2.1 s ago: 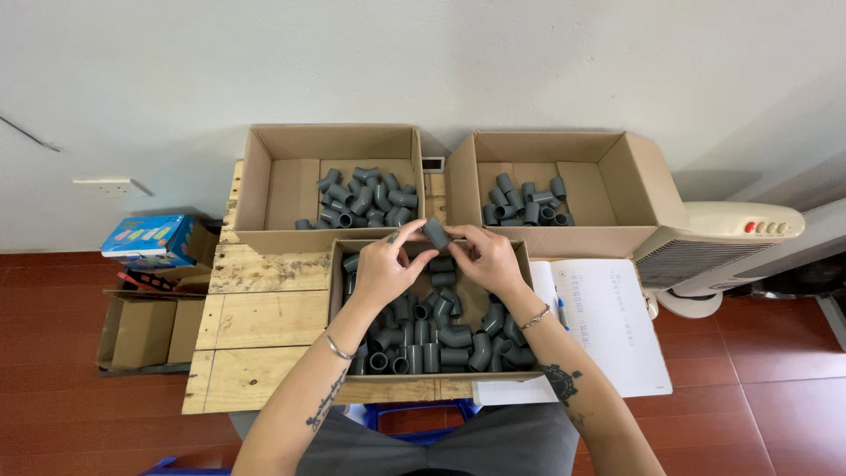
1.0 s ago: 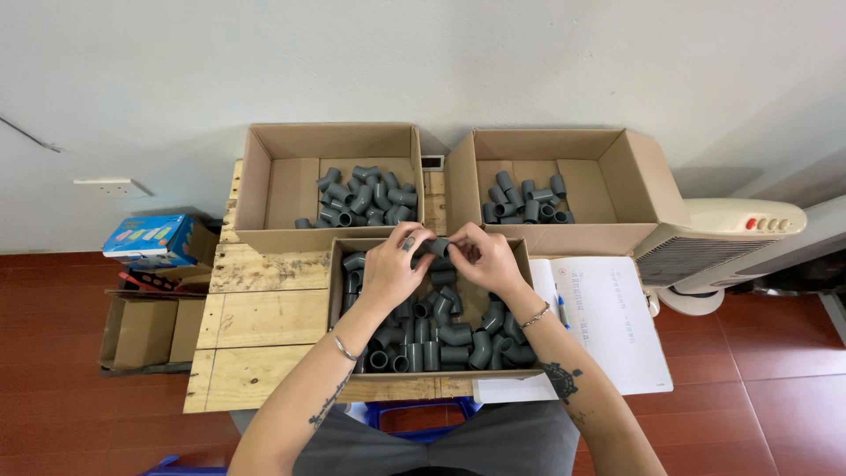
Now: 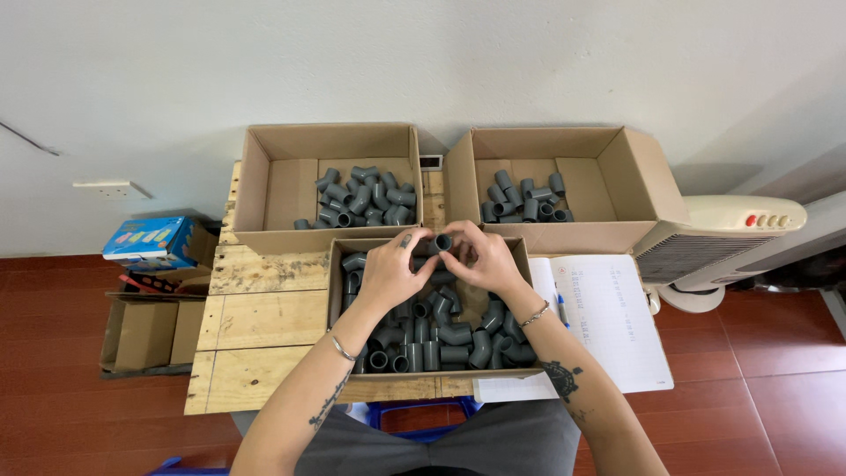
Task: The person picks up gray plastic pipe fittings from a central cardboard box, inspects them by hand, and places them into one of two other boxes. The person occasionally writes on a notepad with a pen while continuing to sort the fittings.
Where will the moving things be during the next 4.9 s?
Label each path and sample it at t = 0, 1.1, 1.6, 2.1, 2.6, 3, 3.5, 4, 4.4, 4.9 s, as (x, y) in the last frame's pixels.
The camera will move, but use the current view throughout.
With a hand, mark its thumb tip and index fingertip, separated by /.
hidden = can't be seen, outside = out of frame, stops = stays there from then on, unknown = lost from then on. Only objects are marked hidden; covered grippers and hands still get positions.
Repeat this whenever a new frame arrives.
left hand: (434, 261)/(433, 236) (431, 252)/(438, 230) (430, 250)/(431, 230) (433, 247)/(428, 229) (435, 252)/(426, 224) (428, 247)/(424, 227) (429, 245)/(425, 223) (435, 249)/(429, 215) (429, 245)/(431, 214) (432, 250)/(437, 225)

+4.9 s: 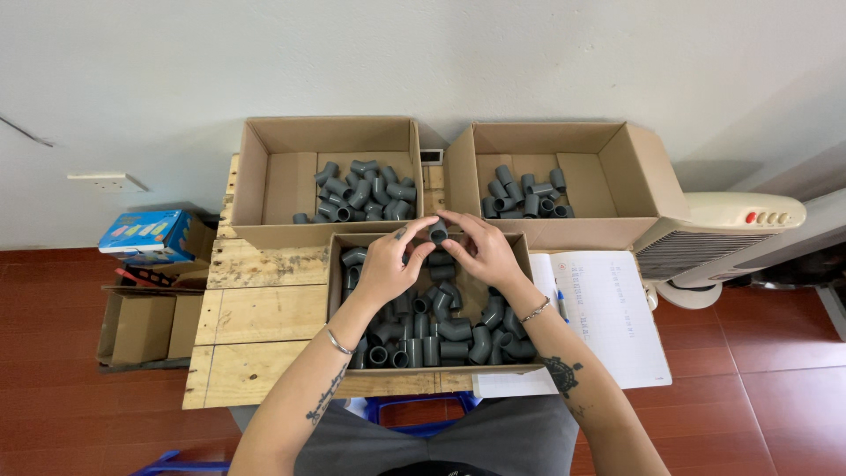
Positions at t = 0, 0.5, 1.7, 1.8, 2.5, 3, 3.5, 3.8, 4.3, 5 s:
blue ballpoint pen: (562, 304) (562, 304) (562, 304) (571, 334) (592, 332) (648, 355) (642, 354) (623, 352) (569, 325) (561, 301)
left hand: (433, 245)/(437, 220) (429, 246)/(435, 223) (398, 248)/(403, 233) (394, 251)/(398, 235) (384, 254)/(388, 230) (384, 255)/(388, 232) (385, 255)/(389, 231) (385, 256)/(390, 232) (384, 257)/(388, 231) (402, 313)/(401, 287)
right hand: (444, 240)/(439, 212) (439, 246)/(435, 216) (569, 287)/(571, 278) (559, 307)/(567, 296) (605, 323)/(600, 312) (614, 332)/(611, 342) (612, 331)/(609, 347) (597, 326)/(603, 323) (581, 306)/(564, 296) (451, 220)/(439, 211)

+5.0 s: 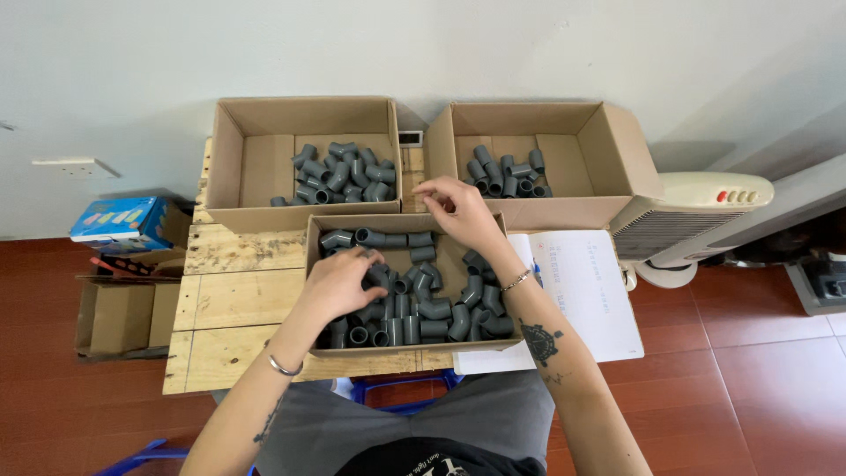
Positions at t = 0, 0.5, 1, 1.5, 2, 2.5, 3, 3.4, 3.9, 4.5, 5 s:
gray plastic elbow fitting: (377, 276) (404, 225) (420, 221) (421, 217) (414, 216) stops
left hand: (381, 294)/(379, 269) (410, 241)/(397, 234) (423, 212)/(416, 224) (418, 239)/(413, 212) (413, 232)/(414, 207) (405, 227)/(410, 192) (399, 211)/(406, 190) (395, 208)/(409, 193) (399, 214)/(409, 202) (413, 231)/(419, 206) (417, 227)/(411, 205)
right hand: (427, 200)/(414, 190) (424, 231)/(405, 214) (412, 234)/(409, 214) (416, 226)/(426, 214) (422, 218)/(421, 208) (417, 234)/(412, 198) (418, 231)/(416, 200) (417, 229)/(417, 200) (418, 225)/(416, 202) (426, 208)/(417, 196) (432, 214)/(415, 197)

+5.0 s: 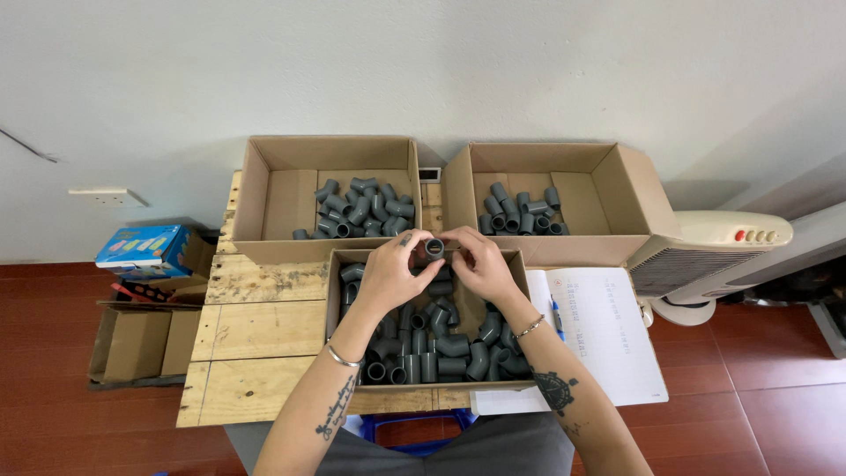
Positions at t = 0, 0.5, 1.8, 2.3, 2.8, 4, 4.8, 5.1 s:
left hand: (440, 265)/(434, 243) (439, 266)/(431, 247) (434, 264)/(435, 241) (432, 254)/(437, 237) (422, 246)/(432, 222) (421, 255)/(436, 240) (437, 266)/(438, 241) (435, 264)/(436, 238)

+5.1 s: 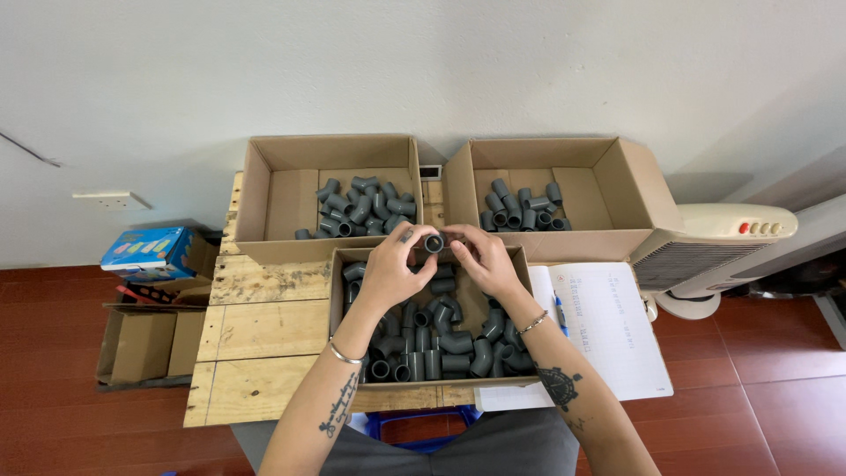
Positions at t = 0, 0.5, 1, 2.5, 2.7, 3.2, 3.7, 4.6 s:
right hand: (453, 240)/(442, 230) (449, 253)/(442, 229) (455, 240)/(445, 226) (440, 260)/(447, 240) (441, 259)/(447, 238) (453, 243)/(442, 231) (464, 235)/(450, 227) (449, 247)/(448, 226)

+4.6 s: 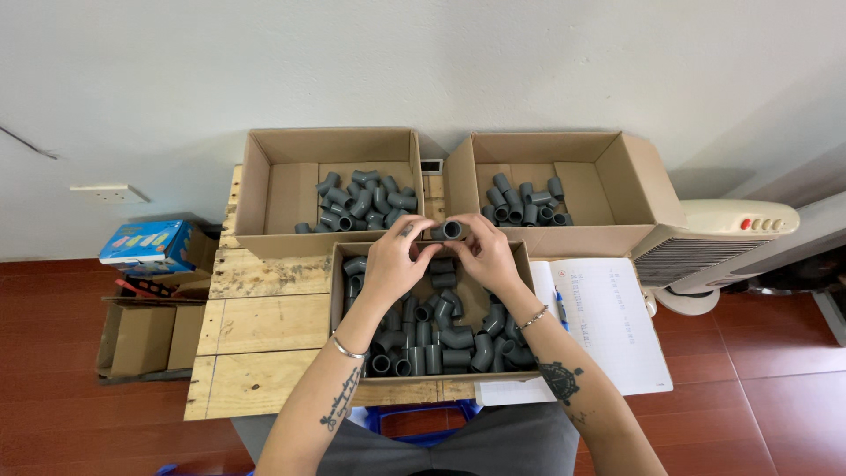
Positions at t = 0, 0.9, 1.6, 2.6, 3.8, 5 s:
blue ballpoint pen: (562, 311) (562, 311) (562, 311) hidden (631, 338) (695, 359)
right hand: (450, 241)/(448, 220) (448, 242)/(449, 217) (448, 241)/(441, 225) (499, 233)/(492, 218) (641, 331)/(652, 317) (663, 340)/(663, 346)

